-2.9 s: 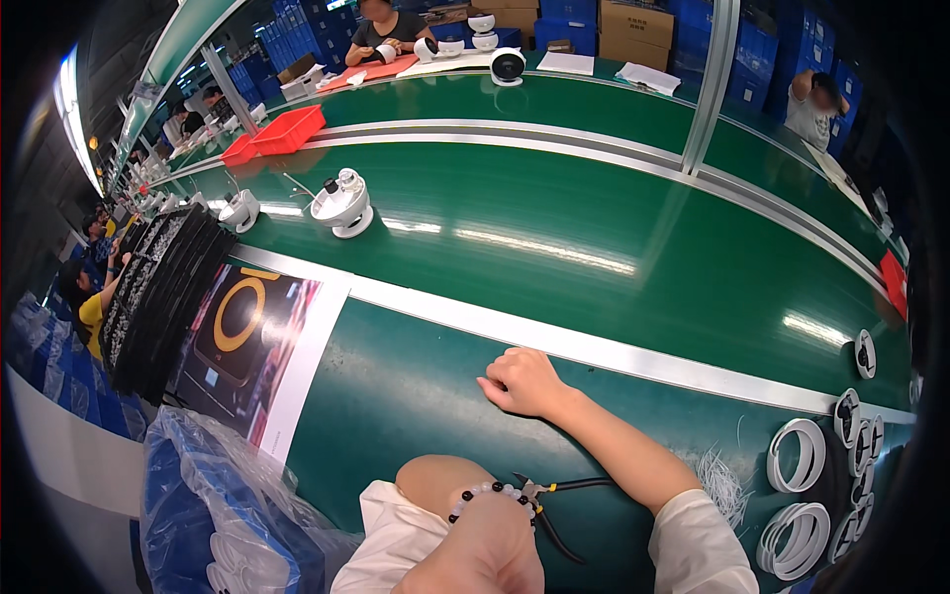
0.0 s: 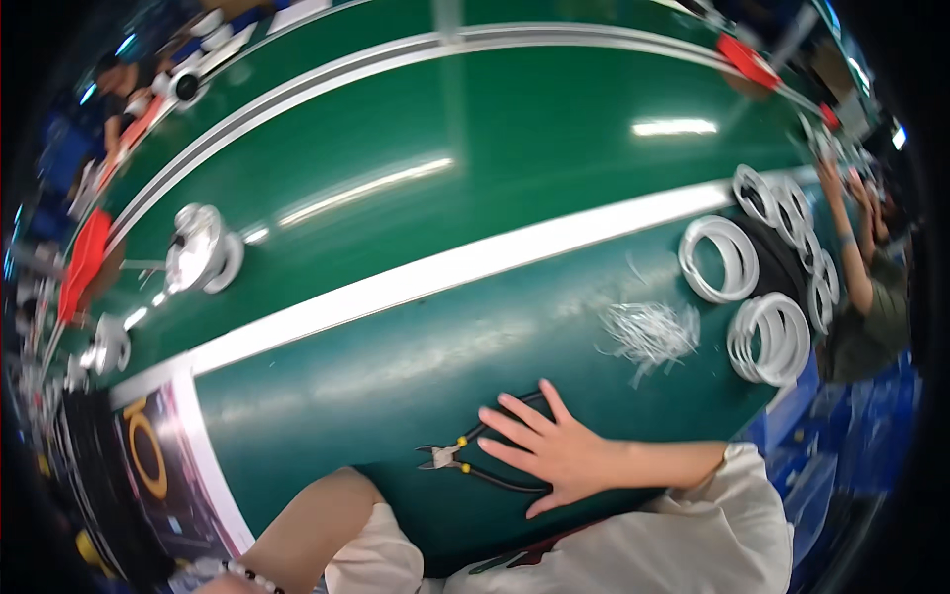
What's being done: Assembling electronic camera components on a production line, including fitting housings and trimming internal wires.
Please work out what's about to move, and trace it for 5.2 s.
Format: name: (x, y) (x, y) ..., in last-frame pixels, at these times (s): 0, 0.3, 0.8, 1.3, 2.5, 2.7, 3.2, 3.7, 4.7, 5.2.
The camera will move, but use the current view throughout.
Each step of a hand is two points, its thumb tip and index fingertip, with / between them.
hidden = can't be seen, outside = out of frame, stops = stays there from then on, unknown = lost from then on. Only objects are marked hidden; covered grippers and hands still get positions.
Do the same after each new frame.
black and yellow wire cutters: (469, 456) outside outside (203, 513) (261, 539) (276, 535) outside outside outside outside
right hand: (532, 505)/(491, 434) outside/(592, 580) outside (236, 554)/(179, 555) (269, 574)/(236, 574) (289, 571)/(257, 570) outside outside outside outside

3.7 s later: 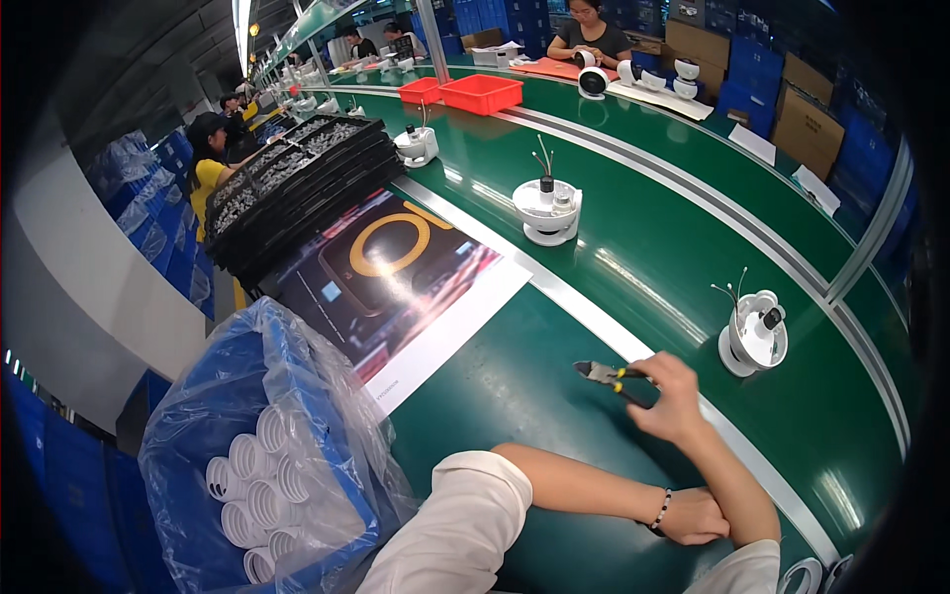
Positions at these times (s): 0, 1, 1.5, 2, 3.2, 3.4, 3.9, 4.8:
black and yellow wire cutters: (620, 380) (593, 396) (600, 407) (598, 407) (681, 230) (675, 238) (679, 249) (735, 252)
left hand: (707, 539)/(718, 533) (671, 552)/(674, 548) (675, 557)/(681, 554) (674, 560)/(678, 556) (701, 545)/(700, 544) (700, 546)/(700, 543) (694, 544)/(695, 541) (692, 540)/(692, 540)
right hand: (635, 400)/(636, 373) (606, 414)/(613, 387) (612, 424)/(620, 395) (608, 424)/(617, 394) (706, 240)/(689, 214) (702, 245)/(684, 222) (708, 255)/(694, 238) (757, 271)/(748, 244)

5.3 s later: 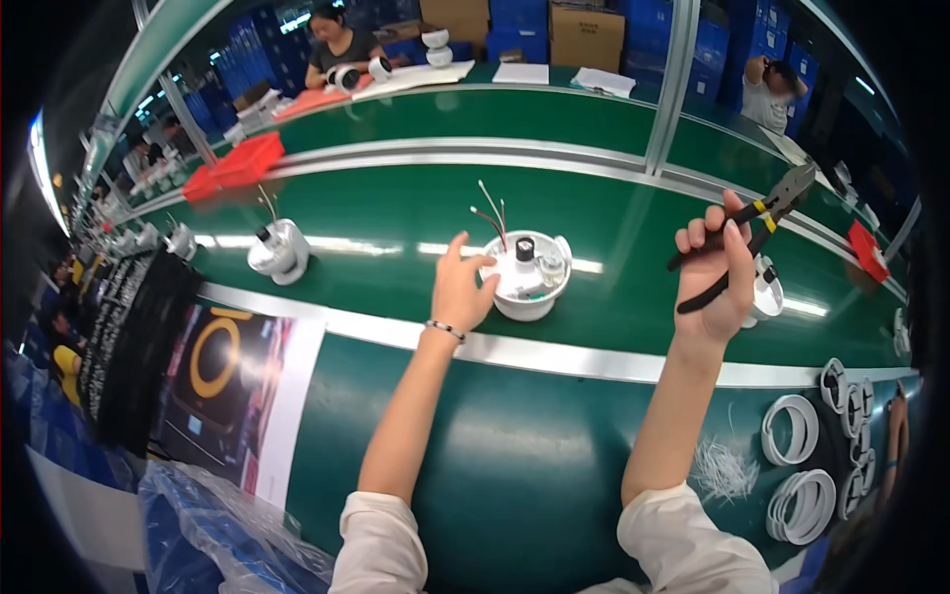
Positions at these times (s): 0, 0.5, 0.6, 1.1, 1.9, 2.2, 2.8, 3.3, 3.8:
black and yellow wire cutters: (760, 221) (808, 252) (815, 250) (829, 258) (854, 284) (842, 326) (796, 351) (833, 370) (787, 392)
left hand: (493, 275)/(490, 259) (504, 274)/(499, 272) (507, 265)/(502, 264) (524, 273)/(517, 264) (675, 449)/(682, 436) (662, 447)/(688, 412) (648, 456)/(671, 433) (640, 461)/(653, 451) (643, 464)/(654, 456)
right hand: (736, 227)/(726, 185) (793, 256)/(779, 212) (804, 255)/(790, 211) (824, 264)/(810, 221) (854, 322)/(839, 230) (873, 406)/(882, 310) (842, 416)/(821, 318) unknown

